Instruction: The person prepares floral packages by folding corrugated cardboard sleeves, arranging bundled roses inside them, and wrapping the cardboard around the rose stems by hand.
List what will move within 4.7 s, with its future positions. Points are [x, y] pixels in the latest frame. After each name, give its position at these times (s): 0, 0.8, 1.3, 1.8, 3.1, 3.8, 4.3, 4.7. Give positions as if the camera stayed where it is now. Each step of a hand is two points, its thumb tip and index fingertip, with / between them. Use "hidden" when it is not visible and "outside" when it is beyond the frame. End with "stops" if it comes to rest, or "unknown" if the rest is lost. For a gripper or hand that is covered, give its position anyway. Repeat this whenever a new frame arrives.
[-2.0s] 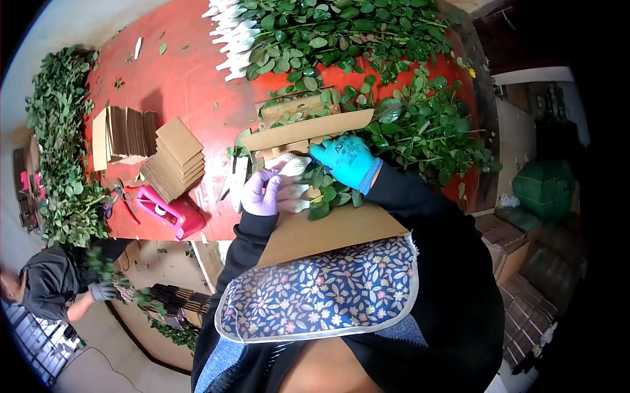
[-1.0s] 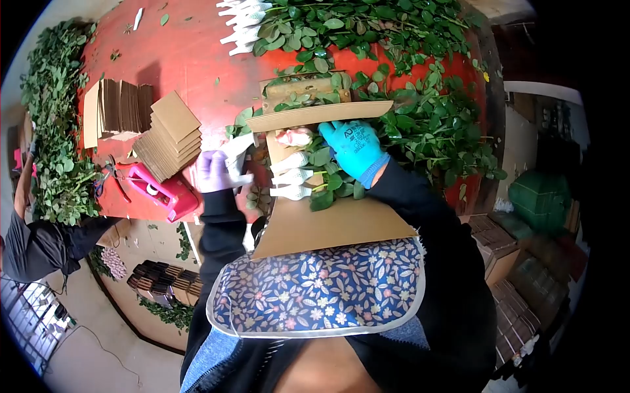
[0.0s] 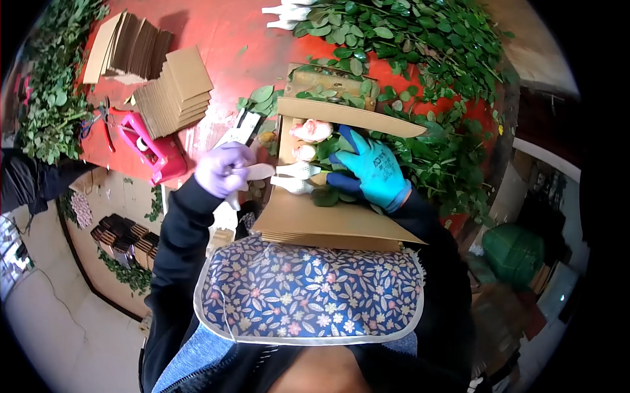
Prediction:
white mesh bud sleeve: [293, 185] [293, 185] [296, 185] [201, 227] hidden hidden hidden hidden
pale pink rose: [324, 190] [324, 190] [318, 187] [308, 186] [307, 186] [311, 188] [313, 188] [321, 187]
left hand: [243, 168]/[241, 167] [185, 239]/[176, 223] [278, 187]/[275, 179] [193, 224]/[185, 222] [283, 165]/[292, 140] [287, 202]/[303, 198] [298, 181]/[307, 169] [295, 181]/[309, 172]
right hand: [337, 173]/[339, 159] [349, 185]/[340, 162] [321, 193]/[324, 188] [325, 191]/[323, 189] [325, 190]/[332, 189] [330, 180]/[335, 177] [333, 171]/[333, 167] [334, 156]/[338, 137]

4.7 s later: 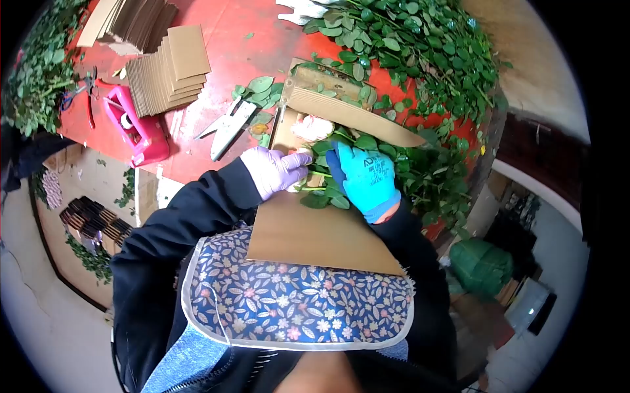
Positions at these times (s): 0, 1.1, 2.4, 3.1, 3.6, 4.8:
large corrugated cardboard sheet: [315, 234] [315, 234] [327, 140] [315, 156] [296, 154] [334, 178]
small cardboard divider: [189, 51] [189, 51] [189, 51] [189, 51] [185, 47] [310, 151]
left hand: [288, 177]/[304, 169] [290, 170]/[303, 160] [235, 126]/[252, 114] [291, 170]/[300, 161] [190, 54]/[160, 40] [291, 153]/[291, 133]
right hand: [331, 156]/[337, 137] [333, 149]/[336, 130] [388, 134]/[392, 136] [311, 157]/[310, 132] [307, 160]/[307, 133] [338, 167]/[335, 152]

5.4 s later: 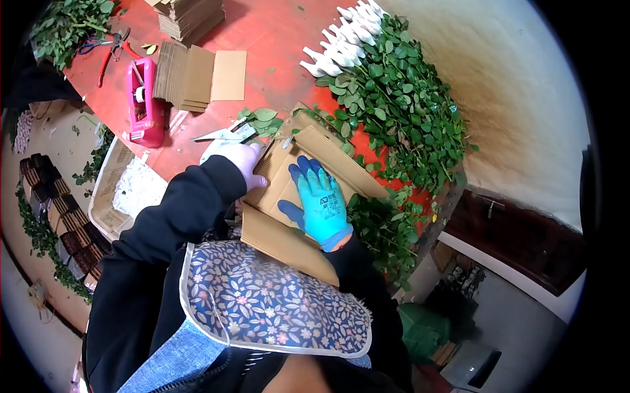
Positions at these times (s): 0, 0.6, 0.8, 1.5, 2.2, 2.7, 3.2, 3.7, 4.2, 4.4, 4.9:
large corrugated cardboard sheet: [290, 192] [312, 195] [316, 194] [341, 203] stops
small cardboard divider: [282, 184] [296, 183] [300, 185] [309, 188] stops
single rose with netted bud: hidden hidden hidden hidden hidden [404, 114] [451, 115] [324, 240] [331, 240] stops
left hand: [262, 181]/[253, 162] [276, 200]/[269, 162] [288, 198]/[305, 169] [289, 200]/[307, 174] [291, 201]/[310, 175] [293, 200]/[303, 181] [289, 197]/[303, 180] [281, 207]/[299, 181] [280, 217]/[299, 179] [279, 216]/[299, 179] [279, 220]/[296, 182]
right hand: [285, 202]/[295, 166] [297, 203]/[307, 169] [294, 205]/[310, 169] [417, 93]/[422, 83] [402, 109]/[402, 104] [407, 132]/[411, 127] [446, 144]/[444, 137] [336, 254]/[329, 247] [380, 246]/[383, 229] [398, 153]/[403, 139] [384, 124]/[384, 118]

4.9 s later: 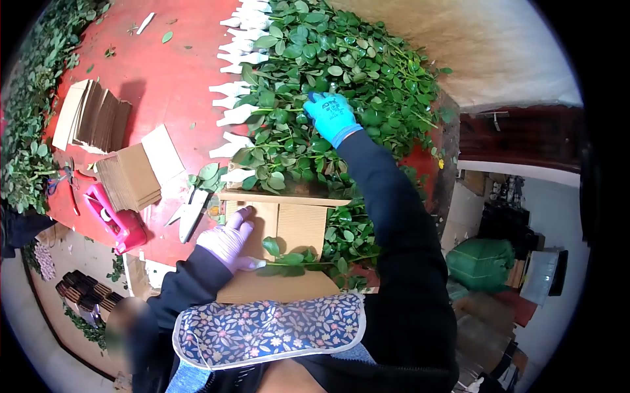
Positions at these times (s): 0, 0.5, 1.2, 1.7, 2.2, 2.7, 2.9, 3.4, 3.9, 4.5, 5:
bunch of roses with netted buds: [295, 152] [292, 150] [313, 163] [348, 127] [342, 88] [378, 76] [430, 29] [389, 48] [330, 223] [317, 231] [314, 228]
left hand: [251, 264]/[250, 226] [251, 264]/[249, 225] [251, 265]/[251, 224] [249, 258]/[248, 221] [250, 253]/[250, 215] [251, 253]/[251, 217] [251, 253]/[251, 216] [251, 256]/[251, 218] [252, 252]/[247, 219] [247, 250]/[263, 233] [245, 249]/[263, 230]
right hand: [318, 112]/[315, 106] [306, 155]/[304, 149] [335, 161]/[330, 157] [374, 144]/[370, 129] [360, 119]/[367, 98] [408, 103]/[408, 72] [436, 78]/[438, 49] [415, 92]/[413, 62] [353, 241]/[347, 229] [338, 242]/[334, 230] [334, 224]/[327, 215]

